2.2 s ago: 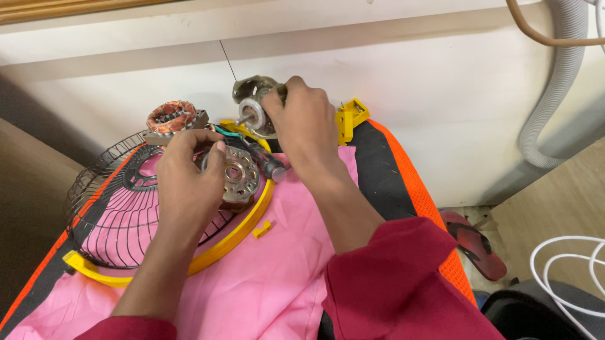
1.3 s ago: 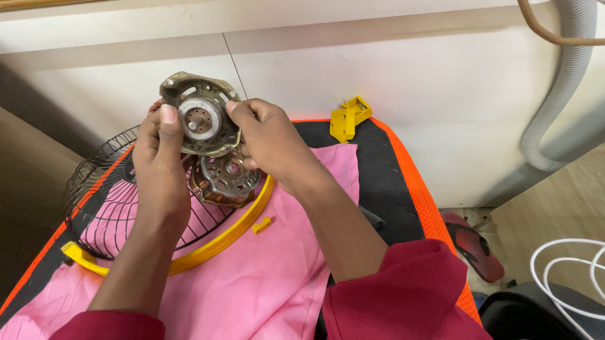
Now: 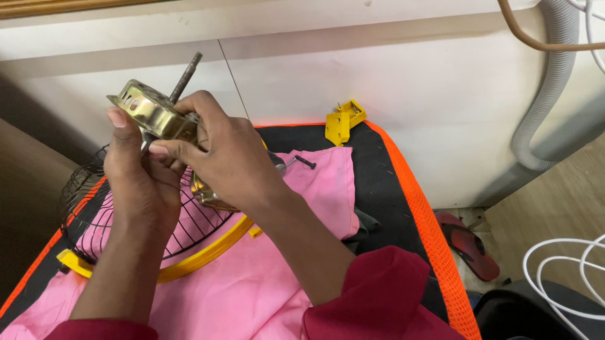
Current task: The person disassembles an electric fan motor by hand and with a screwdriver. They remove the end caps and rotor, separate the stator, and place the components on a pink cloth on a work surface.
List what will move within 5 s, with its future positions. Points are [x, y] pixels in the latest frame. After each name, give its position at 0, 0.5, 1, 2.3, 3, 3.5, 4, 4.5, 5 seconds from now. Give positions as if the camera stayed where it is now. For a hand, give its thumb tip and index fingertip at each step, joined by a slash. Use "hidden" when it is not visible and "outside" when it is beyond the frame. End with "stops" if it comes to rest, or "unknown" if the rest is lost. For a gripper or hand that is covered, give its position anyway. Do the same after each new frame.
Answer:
brass motor end cap with rotor and shaft: [156, 113] [158, 131] [165, 135] [172, 135] [172, 135] [162, 135] stops
black screw: hidden hidden hidden [230, 126] hidden hidden [197, 96] [173, 120] [170, 118]
left hand: [107, 117]/[154, 104] [70, 111]/[153, 96] [117, 113]/[169, 106] [137, 119]/[182, 113] [138, 110]/[174, 102] [144, 116]/[168, 107] [118, 113]/[163, 102] [95, 109]/[176, 103] [101, 116]/[168, 109]
right hand: [159, 148]/[184, 113] [159, 168]/[181, 131] [231, 138]/[229, 127] [246, 128]/[232, 123] [237, 128]/[227, 121] [235, 121]/[232, 114] [178, 99]/[179, 83] [165, 125]/[164, 111] [172, 121]/[169, 107]

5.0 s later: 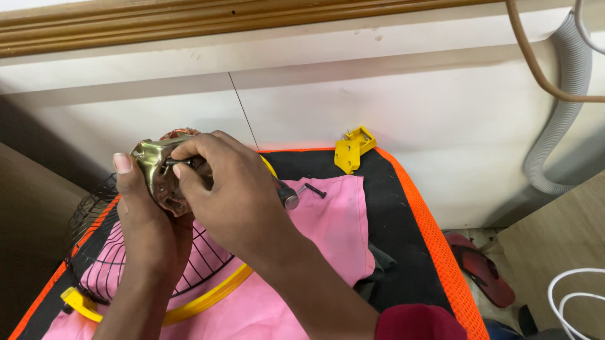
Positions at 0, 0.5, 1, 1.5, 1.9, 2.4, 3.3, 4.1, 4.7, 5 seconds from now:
brass motor end cap with rotor and shaft: [166, 176] [160, 177] [177, 179] [180, 178] [184, 180] [178, 195] [175, 192] stops
black screw: [180, 162] [180, 166] hidden hidden hidden hidden hidden [215, 191] [220, 212] [220, 220]
left hand: [112, 162]/[177, 148] [111, 168]/[168, 149] [121, 168]/[178, 149] [120, 164]/[176, 146] [120, 164]/[182, 144] [112, 180]/[177, 160] [109, 181]/[182, 162] [112, 180]/[186, 162] [110, 175]/[185, 150] [112, 180]/[180, 158]
right hand: [182, 166]/[179, 151] [167, 167]/[177, 159] [245, 169]/[247, 166] [256, 187]/[261, 182] [258, 194]/[262, 186] [259, 211]/[258, 194] [217, 163]/[217, 158] [218, 164]/[214, 167] [212, 203]/[210, 190] [208, 201]/[211, 193]

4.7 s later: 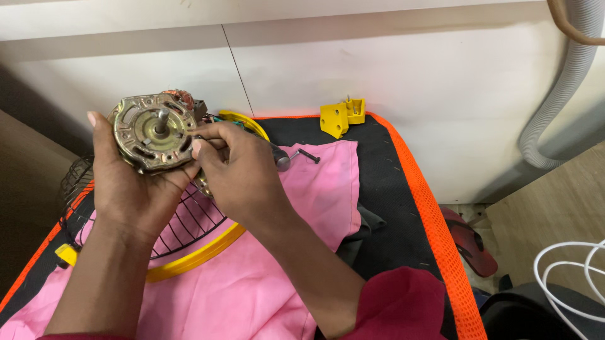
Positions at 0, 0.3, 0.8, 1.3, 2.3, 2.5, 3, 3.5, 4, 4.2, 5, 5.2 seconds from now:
brass motor end cap with rotor and shaft: [155, 131] [155, 131] [156, 133] [161, 131] [161, 131] [161, 130] [161, 131] [161, 131] [151, 133] [155, 134] [161, 125] [165, 120]
black screw: [198, 138] [196, 141] [306, 141] stops
black screw: [309, 156] [309, 156] [309, 156] [307, 154] [303, 151] [305, 152] [287, 122] [197, 95] hidden hidden hidden hidden
left hand: [80, 107]/[165, 88] [83, 115]/[160, 97] [85, 108]/[169, 95] [89, 114]/[158, 97] [93, 111]/[166, 96] [91, 109]/[164, 95] [101, 107]/[160, 96] [97, 107]/[159, 98] [110, 113]/[160, 102] [125, 113]/[159, 102] [155, 114]/[160, 103] [154, 105]/[173, 102]
right hand: [195, 146]/[193, 134] [190, 142]/[193, 134] [184, 160]/[200, 146] [258, 111]/[259, 106] [306, 145]/[308, 147] [310, 158]/[311, 150] [297, 127]/[297, 119] [216, 92]/[222, 81] [167, 108]/[173, 99] [162, 102]/[173, 101] [196, 120]/[196, 117] [190, 116]/[200, 120]

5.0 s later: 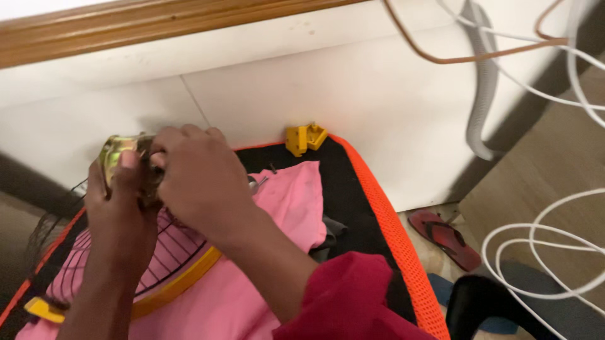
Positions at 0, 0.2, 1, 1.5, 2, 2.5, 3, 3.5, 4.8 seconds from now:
brass motor end cap with rotor and shaft: [130, 165] [132, 161] [135, 151] [129, 153] [132, 162] [136, 165] [132, 168] [136, 171] [142, 173]
black screw: hidden hidden hidden hidden hidden [183, 154] [159, 147] [172, 154] [178, 153]
left hand: [122, 157]/[129, 146] [120, 149]/[140, 144] [166, 161]/[163, 151] [157, 171]/[154, 151] [122, 149]/[129, 145] [88, 143]/[137, 133] [81, 150]/[131, 136] [99, 153]/[138, 138] [119, 161]/[129, 147]
right hand: [160, 159]/[160, 155] [154, 156]/[164, 157] [151, 165]/[166, 163] [169, 152]/[163, 149] [153, 142]/[155, 141] [190, 148]/[184, 142] [171, 155]/[170, 143] [175, 160]/[176, 152] [186, 159]/[191, 149]

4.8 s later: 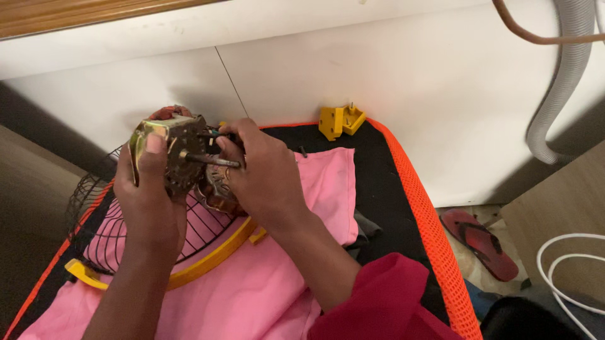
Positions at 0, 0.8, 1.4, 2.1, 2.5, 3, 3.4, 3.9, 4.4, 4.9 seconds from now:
brass motor end cap with rotor and shaft: [173, 153] [173, 152] [162, 147] [144, 147] [148, 141] [171, 145] [139, 149] [144, 154] [153, 162] [239, 191]
perforated metal motor end cap: [217, 187] [217, 187] [217, 187] [217, 187] [217, 187] [217, 187] [217, 187] [222, 184] [231, 148] [249, 109]
black screw: [212, 134] [212, 139] [211, 133] [201, 147] hidden hidden hidden hidden hidden hidden
left hand: [151, 139]/[161, 124] [154, 137]/[166, 120] [125, 130]/[164, 114] [87, 140]/[150, 116] [129, 130]/[147, 120] [188, 147]/[154, 120] [127, 132]/[124, 124] [134, 140]/[130, 128] [155, 155]/[154, 130] [263, 212]/[240, 155]
right hand: [219, 141]/[225, 131] [219, 143]/[228, 138] [221, 143]/[224, 128] [207, 156]/[208, 142] [225, 145]/[216, 140] [236, 144]/[227, 134] [230, 163]/[234, 147] [222, 217]/[229, 155] [219, 171]/[242, 130] [246, 120]/[247, 108]

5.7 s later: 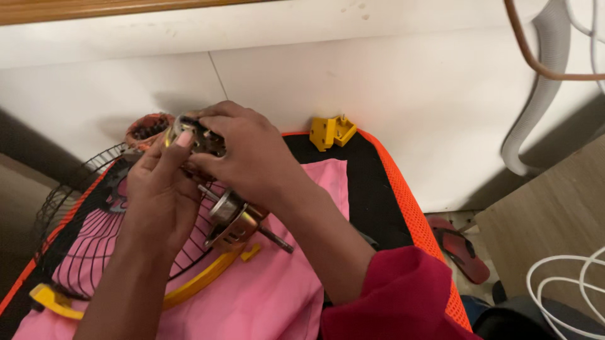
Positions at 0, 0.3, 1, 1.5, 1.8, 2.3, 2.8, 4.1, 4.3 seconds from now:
perforated metal motor end cap: [197, 140] [203, 147] [196, 143] [197, 139] [198, 138] [195, 139] [196, 140] [185, 168] [183, 167]
black screw: hidden hidden [199, 140] [211, 144] [207, 137] [204, 139] hidden hidden hidden
left hand: [183, 137]/[192, 122] [182, 140]/[194, 126] [169, 132]/[176, 116] [165, 127]/[162, 109] [172, 130]/[169, 111] [166, 131]/[161, 115] [175, 137]/[170, 116] [165, 151]/[171, 127] [165, 151]/[173, 127]
right hand: [190, 162]/[187, 124] [199, 143]/[200, 120] [208, 148]/[199, 132] [220, 145]/[217, 138] [217, 140]/[214, 133] [213, 141]/[216, 142] [206, 149]/[206, 141] [205, 165]/[204, 152] [205, 168]/[204, 151]

